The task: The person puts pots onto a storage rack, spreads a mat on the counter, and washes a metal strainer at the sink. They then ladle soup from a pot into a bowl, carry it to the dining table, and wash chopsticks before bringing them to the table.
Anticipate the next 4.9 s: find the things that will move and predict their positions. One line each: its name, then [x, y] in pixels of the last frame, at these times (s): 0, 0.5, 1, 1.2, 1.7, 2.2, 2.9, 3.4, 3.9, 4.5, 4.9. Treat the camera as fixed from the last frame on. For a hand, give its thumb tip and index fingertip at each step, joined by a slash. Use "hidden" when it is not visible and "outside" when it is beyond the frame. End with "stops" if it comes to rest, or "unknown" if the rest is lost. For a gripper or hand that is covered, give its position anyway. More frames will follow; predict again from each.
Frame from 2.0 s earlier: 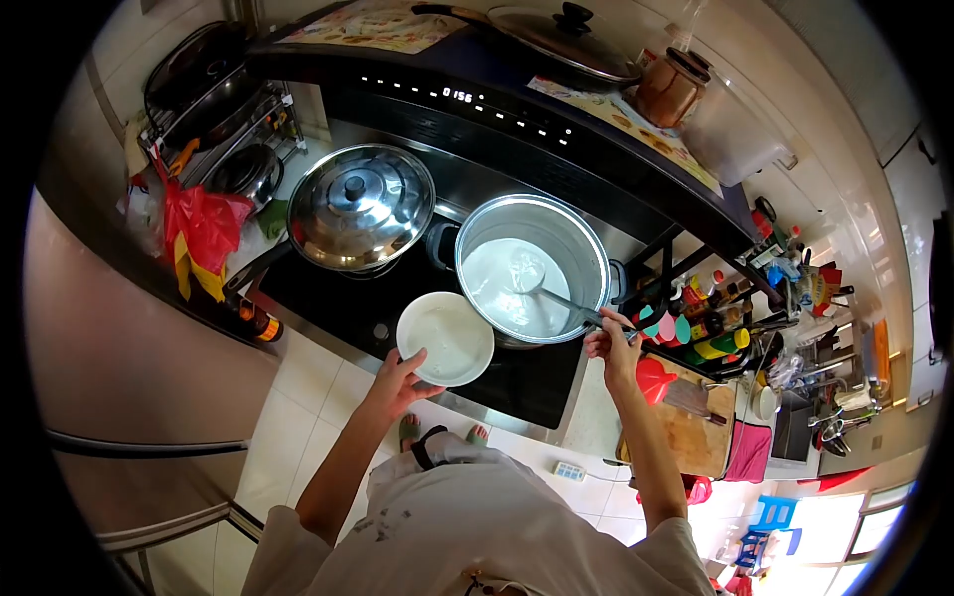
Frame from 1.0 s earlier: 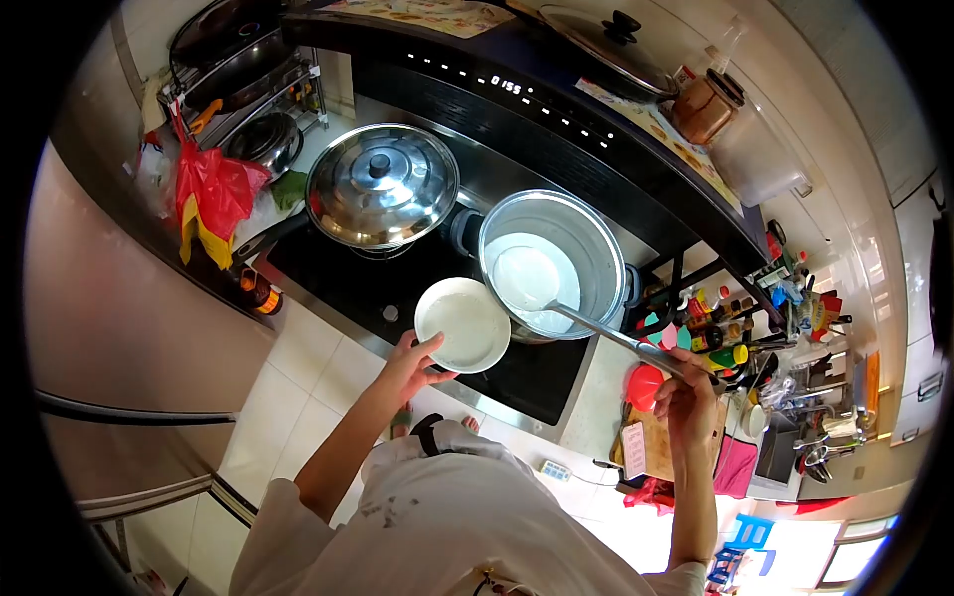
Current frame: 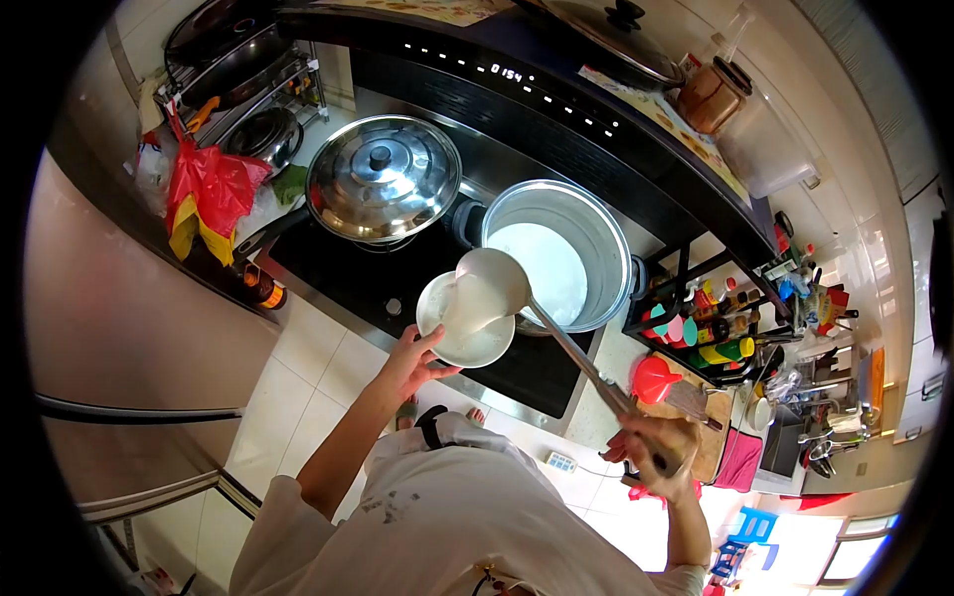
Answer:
metal ladle: [563, 341] [609, 291] [598, 286] [581, 297] [592, 299] [584, 332] [569, 339] [605, 294] [586, 303] [593, 323] [583, 334]
right hand: [629, 440]/[620, 422] [664, 344]/[658, 328] [615, 320]/[611, 305] [635, 318]/[626, 308] [680, 342]/[665, 325] [688, 373]/[666, 358] [633, 437]/[626, 419] [626, 357]/[625, 341] [629, 326]/[620, 315] [693, 367]/[673, 354] [672, 391]/[656, 373]

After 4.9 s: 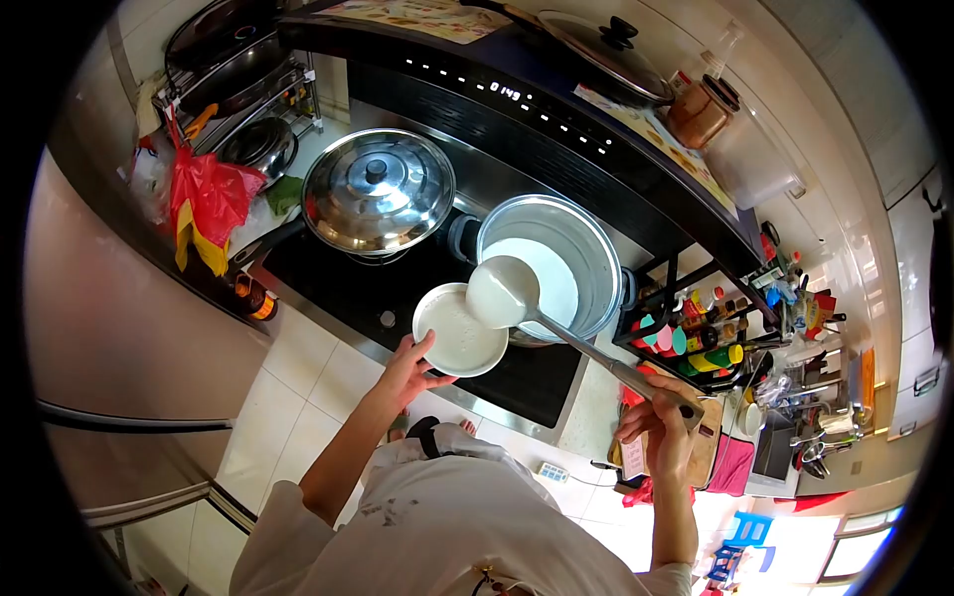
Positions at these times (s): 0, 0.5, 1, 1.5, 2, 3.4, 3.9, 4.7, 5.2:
white soup bowl: [459, 331] [459, 330] [457, 326] [445, 329] [391, 373] hidden hidden hidden hidden
metal ladle: [578, 343] [550, 356] [579, 319] [557, 312] [541, 318] hidden hidden hidden hidden
left hand: [433, 333]/[434, 336] [429, 328]/[433, 335] [426, 324]/[429, 329] [414, 330]/[419, 330] [354, 389]/[368, 374] unknown
right hand: [665, 395]/[649, 379] [604, 462]/[595, 452] [633, 384]/[626, 371] [594, 342]/[590, 331] [576, 349]/[587, 333] unknown

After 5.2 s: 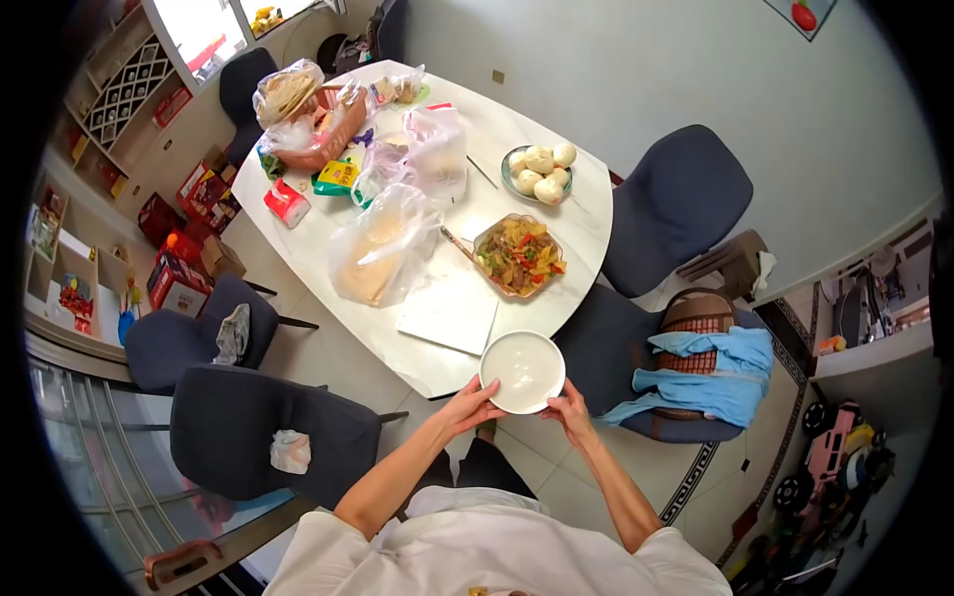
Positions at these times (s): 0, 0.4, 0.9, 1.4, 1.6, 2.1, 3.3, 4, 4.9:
white soup bowl: [522, 371] [533, 337] [529, 324] [527, 327] [527, 327] [527, 327] hidden hidden hidden
left hand: [496, 381]/[501, 369] [512, 346]/[514, 342] [507, 339]/[511, 335] [411, 499]/[407, 494] [379, 557]/[381, 555] outside outside unknown
right hand: [549, 399]/[549, 374] [558, 360]/[555, 342] [555, 347]/[552, 331] [555, 363]/[548, 362] [509, 425]/[508, 425] [334, 546]/[334, 545] [238, 564]/[243, 561] [172, 521]/[174, 519] [153, 525]/[154, 524]

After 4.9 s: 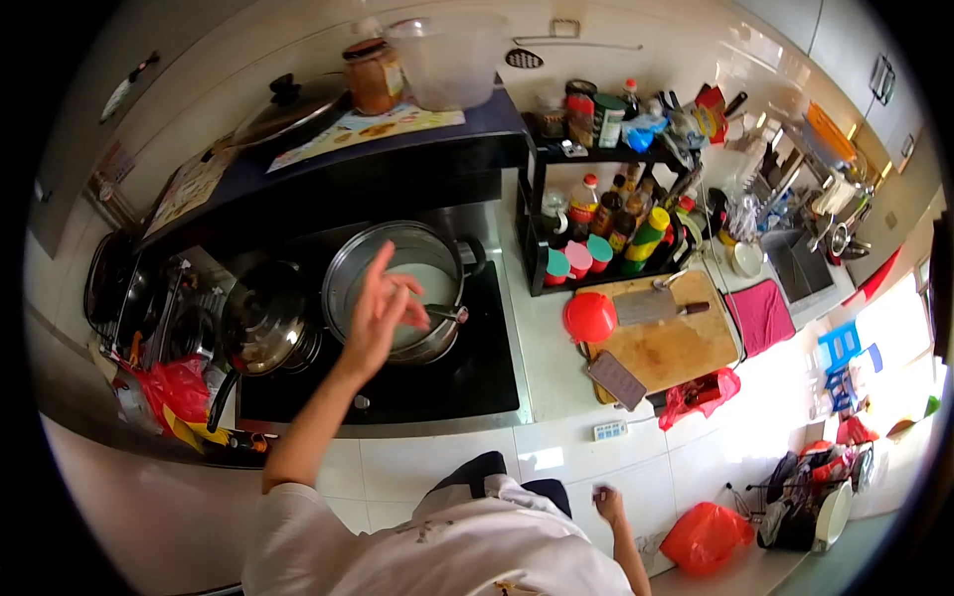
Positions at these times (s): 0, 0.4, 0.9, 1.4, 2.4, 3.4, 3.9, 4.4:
small grey dishcloth: hidden hidden [715, 256] [715, 256] [715, 256] [742, 243] [825, 250] [819, 258]
left hand: [402, 287]/[391, 245] [642, 406]/[616, 334] [750, 428]/[740, 384] [675, 445]/[678, 430] [799, 411]/[799, 399] [741, 233]/[737, 230] [828, 234]/[826, 230] [815, 250]/[815, 246]
right hand: [595, 494]/[595, 492] [634, 430]/[636, 415] [717, 423]/[719, 419] [733, 398]/[732, 382] [810, 412]/[806, 398] [824, 331]/[820, 324] [826, 251]/[825, 241] [830, 246]/[828, 246]

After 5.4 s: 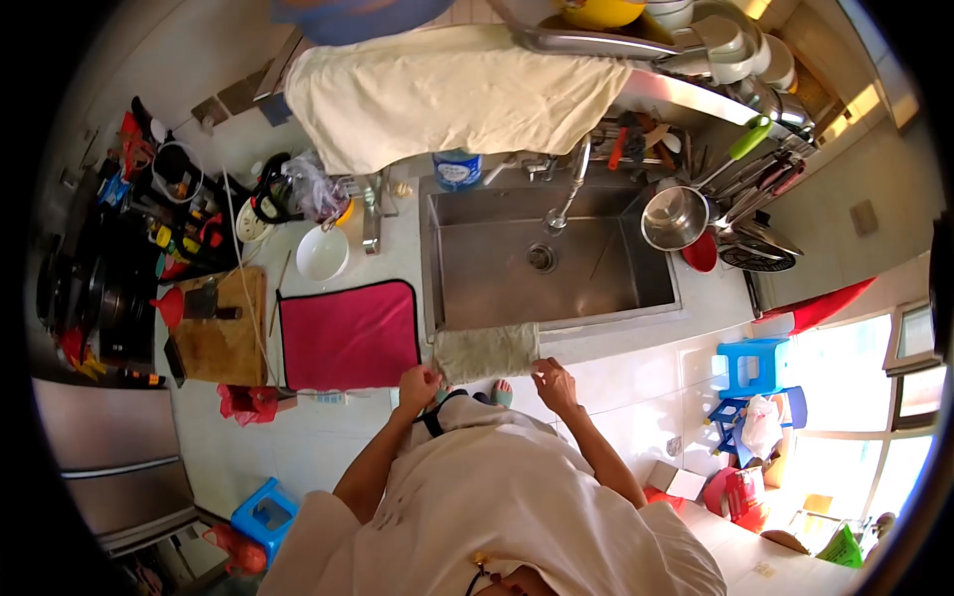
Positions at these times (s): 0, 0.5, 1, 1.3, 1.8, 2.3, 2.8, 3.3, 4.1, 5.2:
wooden chopsticks: [279, 294] [279, 294] [279, 294] [279, 294] [280, 277] [272, 285] [270, 304] [456, 274] [581, 275] [525, 267]
left hand: [439, 380]/[431, 377] [469, 336]/[466, 319] [458, 427]/[457, 413] [425, 410]/[424, 398] [276, 282]/[274, 275] [258, 254]/[250, 249] [261, 284]/[271, 280] [397, 272]/[418, 263] [530, 205]/[530, 187] [516, 255]/[518, 253]
right hand: [536, 375]/[537, 365] [619, 288]/[618, 272] [612, 289]/[605, 262] [584, 297]/[568, 275] [526, 352]/[513, 341] [522, 370]/[512, 357] [476, 338]/[463, 325] [475, 302]/[468, 303] [574, 273]/[568, 274] [590, 268]/[591, 270]

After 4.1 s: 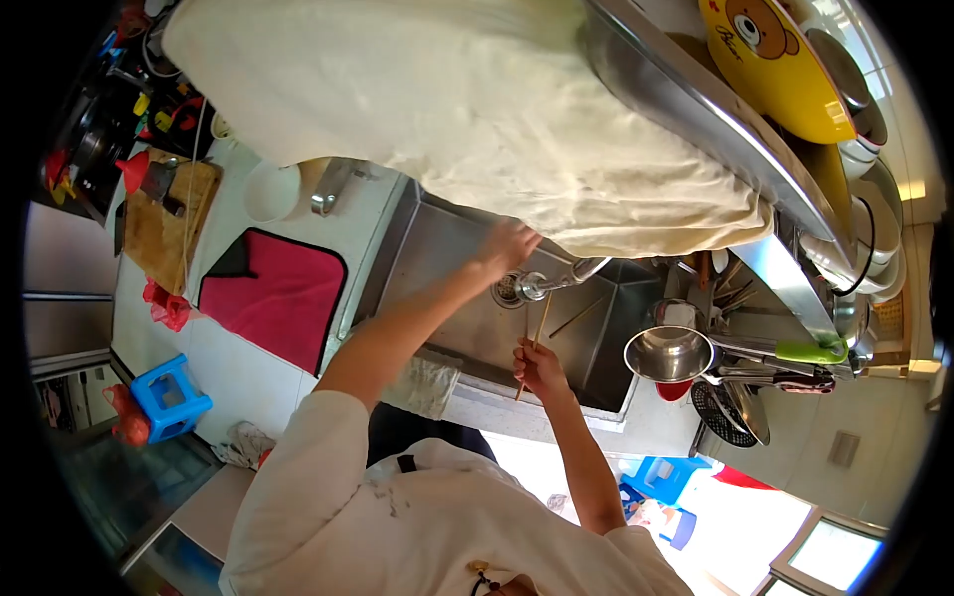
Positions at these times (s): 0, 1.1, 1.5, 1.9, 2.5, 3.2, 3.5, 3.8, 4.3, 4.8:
wooden chopsticks: [534, 347] [484, 298] [499, 289] [498, 275] [516, 311] [533, 322] [528, 314] [516, 315] [521, 309] [499, 268]
wooden chopstick: [575, 317] [575, 320] [508, 312] hidden hidden hidden hidden hidden hidden hidden
left hand: [520, 243]/[531, 222] [481, 281]/[483, 281] [503, 275]/[508, 275] [501, 267]/[509, 267] [483, 251]/[496, 255] [519, 264]/[527, 272] [515, 268]/[521, 269] [500, 264]/[507, 269] [500, 260]/[505, 258] [495, 260]/[506, 261]
right hand: [526, 344]/[519, 341] [559, 319]/[559, 320] [507, 304]/[504, 315] [525, 285]/[514, 289] [527, 330]/[516, 343] [536, 338]/[528, 352] [539, 327]/[530, 339] [529, 341]/[519, 356] [541, 335]/[527, 343] [508, 264]/[506, 265]

